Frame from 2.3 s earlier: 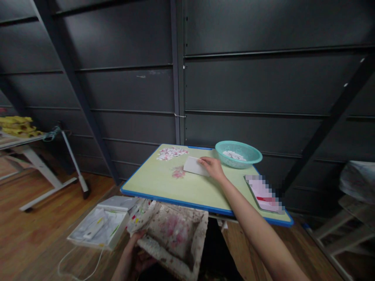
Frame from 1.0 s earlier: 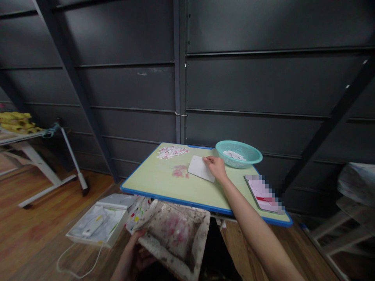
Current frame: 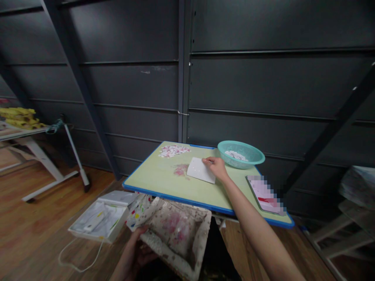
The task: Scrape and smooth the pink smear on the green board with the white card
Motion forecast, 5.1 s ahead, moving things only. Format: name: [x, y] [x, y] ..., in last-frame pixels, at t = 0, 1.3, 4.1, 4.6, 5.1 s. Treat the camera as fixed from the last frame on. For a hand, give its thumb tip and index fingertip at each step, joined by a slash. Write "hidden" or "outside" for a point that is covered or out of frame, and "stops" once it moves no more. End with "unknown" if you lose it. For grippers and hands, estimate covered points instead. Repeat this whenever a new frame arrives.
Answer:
white card: [202, 170] [202, 171] [189, 187] [207, 158] [200, 168]
right hand: [203, 160]/[202, 164] [204, 160]/[202, 165] [189, 177]/[192, 179] [212, 153]/[211, 155] [204, 162]/[202, 166]

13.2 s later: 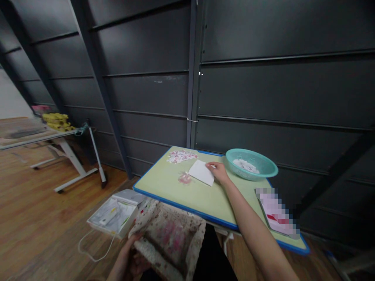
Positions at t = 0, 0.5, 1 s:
white card: [202, 173] [204, 179] [200, 180]
right hand: [207, 163]/[206, 166] [205, 171]/[206, 173] [202, 171]/[203, 173]

